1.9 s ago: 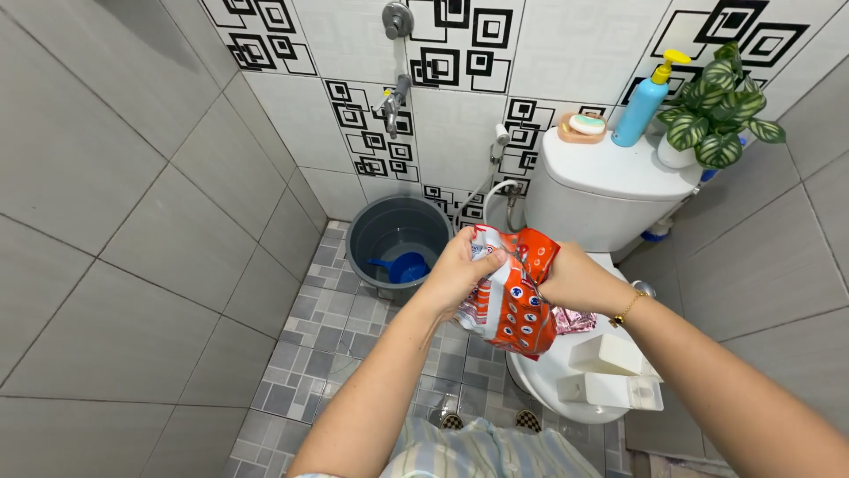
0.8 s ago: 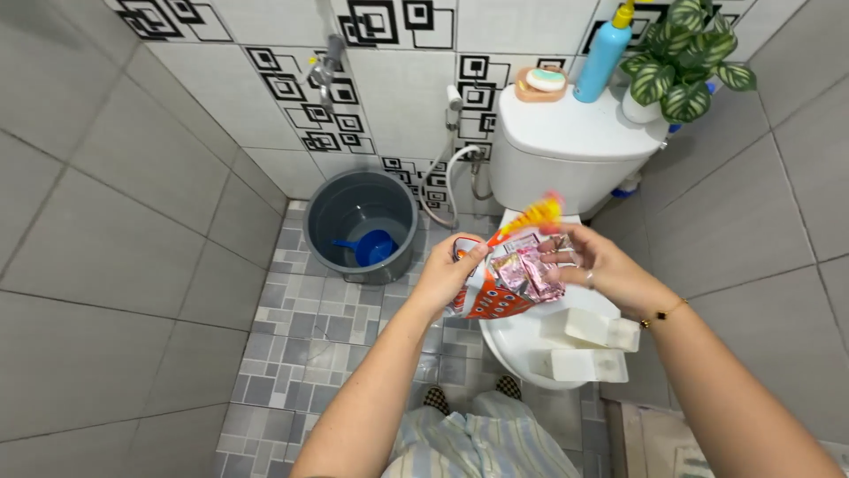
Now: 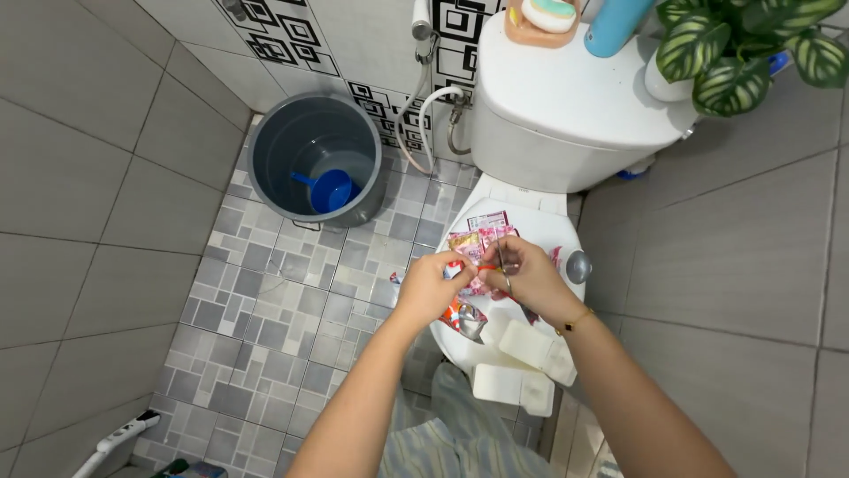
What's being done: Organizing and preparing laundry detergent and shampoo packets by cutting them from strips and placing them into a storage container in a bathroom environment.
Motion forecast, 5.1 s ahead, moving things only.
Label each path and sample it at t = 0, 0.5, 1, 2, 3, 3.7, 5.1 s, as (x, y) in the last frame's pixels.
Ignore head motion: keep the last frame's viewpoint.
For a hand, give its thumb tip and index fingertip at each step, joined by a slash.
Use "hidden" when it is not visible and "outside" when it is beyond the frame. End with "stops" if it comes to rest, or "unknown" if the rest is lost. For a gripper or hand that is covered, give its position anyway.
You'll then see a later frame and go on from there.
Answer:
orange and white detergent bag: (454, 305) (434, 285) (440, 297) (449, 305) (472, 281) (536, 191) (529, 177)
yellow and orange wrapper strip: (486, 270) (464, 244) (471, 263) (485, 285) hidden (539, 306) (539, 306)
small metal scissors: (504, 271) (540, 254) hidden hidden (530, 266) stops
white plastic container: (523, 343) (523, 343) (523, 343) (523, 343) (523, 343) (523, 343) (543, 322)
left hand: (474, 272)/(471, 269) (442, 248)/(439, 249) (451, 263)/(448, 263) (467, 273)/(463, 271) (466, 237)/(469, 247) (522, 160)/(512, 164) (499, 332)/(512, 304)
right hand: (484, 277)/(485, 261) (519, 273)/(550, 275) (523, 285)/(523, 280) (508, 287)/(514, 284) (499, 319)/(484, 260) (563, 201)/(573, 195) (586, 374)/(580, 332)

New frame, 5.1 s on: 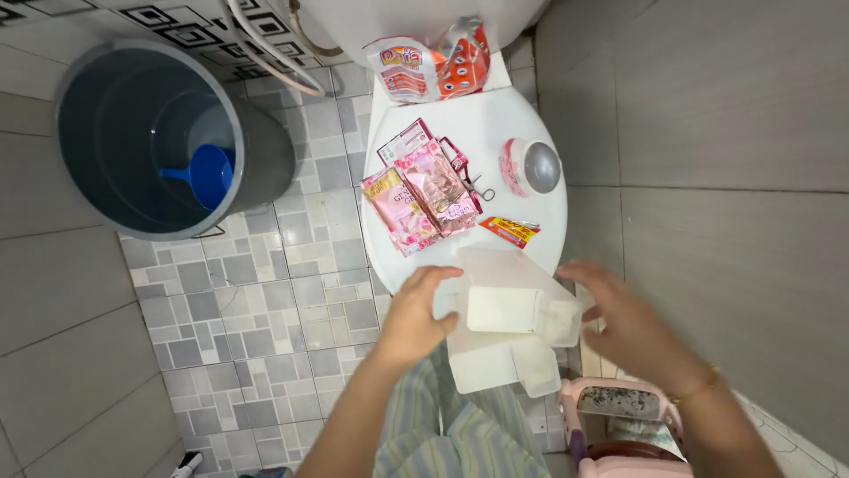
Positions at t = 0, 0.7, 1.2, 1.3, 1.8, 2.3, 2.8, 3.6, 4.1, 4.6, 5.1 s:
white plastic container: (504, 285) (498, 276) (374, 285) (341, 296) (169, 409) outside (57, 474) (80, 421) (94, 383) (110, 372) (110, 426)
white lid with clear cup: (523, 313) (523, 273) (369, 214) (324, 226) (19, 421) outside (81, 400) (154, 319) (148, 311) (94, 311) (160, 310)
left hand: (454, 314)/(457, 271) (479, 320)/(463, 252) (342, 327)/(327, 227) (315, 329)/(283, 245) outside/(106, 447) outside outside (86, 390)/(77, 379) (83, 398)/(56, 386) (92, 405)/(56, 403) (105, 426)/(81, 416)
right hand: (581, 324)/(559, 271) (552, 318)/(559, 249) (377, 291)/(397, 183) (307, 294)/(337, 180) outside/(20, 370) outside (60, 398)/(92, 391) (139, 314)/(159, 318) (131, 309)/(154, 310) (92, 336)/(106, 304) (144, 315)/(167, 305)

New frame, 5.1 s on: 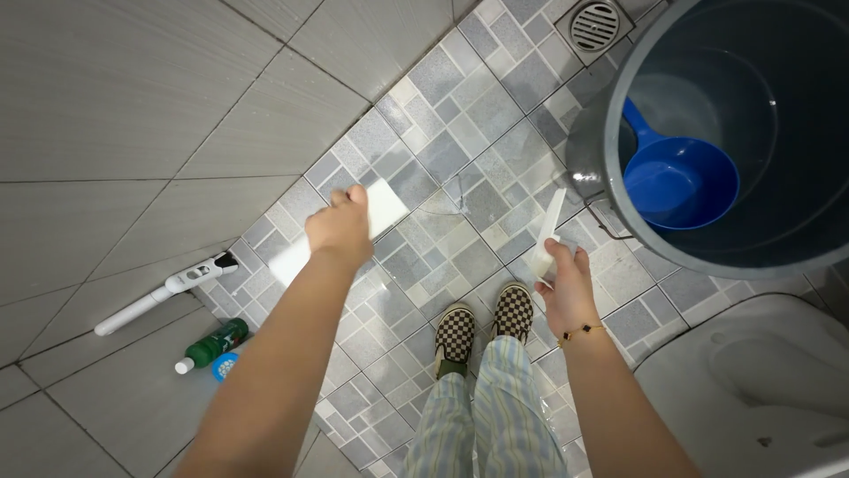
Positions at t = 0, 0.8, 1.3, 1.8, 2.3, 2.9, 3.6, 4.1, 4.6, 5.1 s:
white plastic container: (345, 230) (414, 197) (447, 252) outside outside outside outside outside outside outside
white lid with clear cup: (548, 239) (532, 201) (591, 260) outside hidden outside outside outside stops
left hand: (365, 249)/(351, 201) (426, 229)/(420, 161) (433, 256)/(417, 184) (576, 413)/(597, 313) outside outside outside outside outside outside/(828, 472)
right hand: (553, 242)/(555, 243) (542, 214)/(560, 204) (601, 255)/(621, 243) outside outside outside outside outside outside outside

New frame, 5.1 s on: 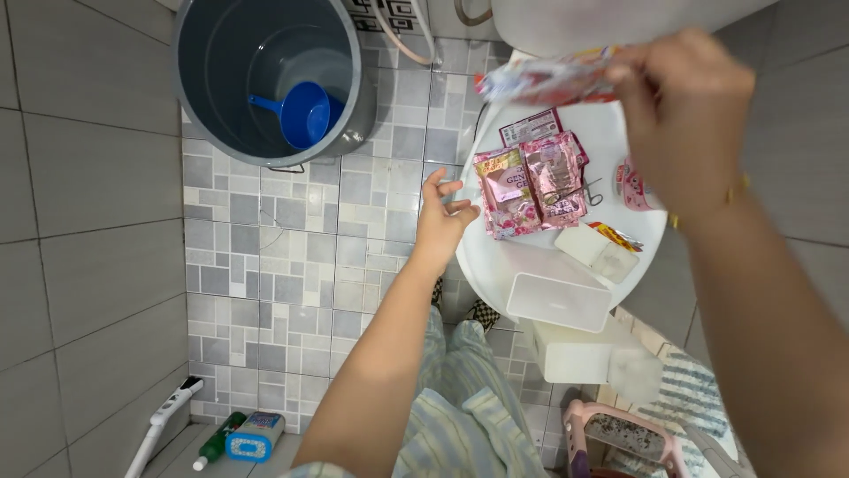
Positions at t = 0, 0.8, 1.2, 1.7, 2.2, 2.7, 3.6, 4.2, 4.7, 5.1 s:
orange and white detergent bag: (564, 80) (499, 204) (495, 181) (511, 192) (458, 260) (555, 124) (519, 207) (448, 280) (454, 283) (465, 280)
left hand: (475, 211)/(446, 170) (475, 249)/(465, 194) (484, 231)/(483, 179) (480, 227)/(490, 180) (411, 278)/(434, 230) (513, 192)/(489, 163) (495, 241)/(473, 164) (432, 318)/(425, 260) (436, 321)/(423, 266) (445, 318)/(434, 265)
right hand: (625, 67)/(629, 72) (502, 209)/(492, 191) (492, 183)/(508, 149) (565, 213)/(553, 143) (545, 299)/(532, 232) (598, 102)/(600, 77) (602, 212)/(601, 193) (561, 304)/(559, 290) (581, 326)/(569, 297) (557, 328)/(566, 284)

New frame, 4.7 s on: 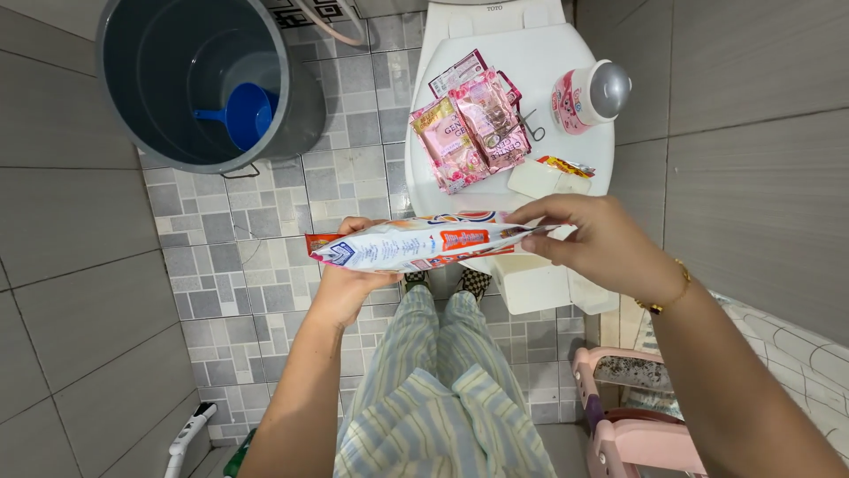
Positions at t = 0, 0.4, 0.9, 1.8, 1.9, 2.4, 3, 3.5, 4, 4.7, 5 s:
orange and white detergent bag: (422, 243) (436, 239) (436, 233) (471, 223) (474, 224) (475, 226) (491, 229) (495, 228) (495, 225) (493, 226) (494, 237)
left hand: (400, 279)/(375, 229) (407, 274)/(385, 226) (408, 266)/(382, 219) (424, 247)/(401, 209) (424, 246)/(404, 210) (422, 249)/(407, 212) (433, 252)/(431, 210) (439, 251)/(438, 209) (446, 254)/(446, 212) (442, 254)/(450, 203) (431, 251)/(439, 216)
right hand: (524, 245)/(509, 220) (512, 257)/(509, 211) (514, 240)/(514, 214) (562, 238)/(562, 196) (563, 232)/(561, 201) (557, 227)/(555, 205) (561, 233)/(560, 213) (563, 231)/(563, 212) (560, 228)/(559, 209) (561, 229)/(560, 209) (557, 241)/(564, 201)

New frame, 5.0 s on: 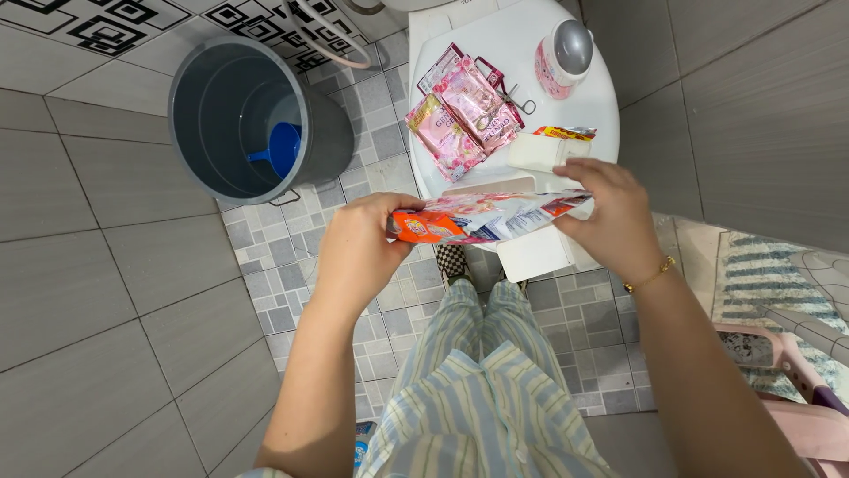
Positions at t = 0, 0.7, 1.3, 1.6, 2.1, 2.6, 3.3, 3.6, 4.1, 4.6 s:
orange and white detergent bag: (484, 218) (468, 200) (446, 199) (444, 207) (442, 201) (474, 195) (480, 215) (477, 220) (470, 211) (458, 213)
left hand: (417, 238)/(420, 203) (410, 233)/(361, 158) (423, 225)/(414, 191) (419, 231)/(410, 194) (436, 227)/(417, 188) (448, 219)/(435, 204) (462, 224)/(454, 196) (454, 222)/(461, 205) (451, 219)/(450, 206) (437, 213)/(425, 184)
right hand: (560, 214)/(559, 172) (538, 210)/(531, 180) (526, 199)/(531, 183) (526, 207)/(520, 187) (526, 213)/(507, 193) (556, 207)/(545, 189) (548, 222)/(546, 198) (548, 216)/(537, 194) (557, 216)/(542, 185) (555, 210)/(522, 190)

